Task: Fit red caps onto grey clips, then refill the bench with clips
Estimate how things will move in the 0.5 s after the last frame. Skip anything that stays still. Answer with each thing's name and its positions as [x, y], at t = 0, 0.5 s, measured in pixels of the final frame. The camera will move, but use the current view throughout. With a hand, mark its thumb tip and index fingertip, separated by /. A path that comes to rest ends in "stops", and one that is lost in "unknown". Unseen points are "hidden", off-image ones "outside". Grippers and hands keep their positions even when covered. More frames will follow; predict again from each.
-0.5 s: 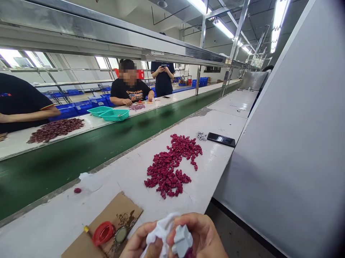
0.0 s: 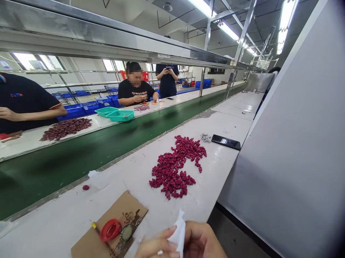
grey clip: [165, 170] [157, 148]
right hand: outside/[173, 245] [152, 147]/[152, 145]

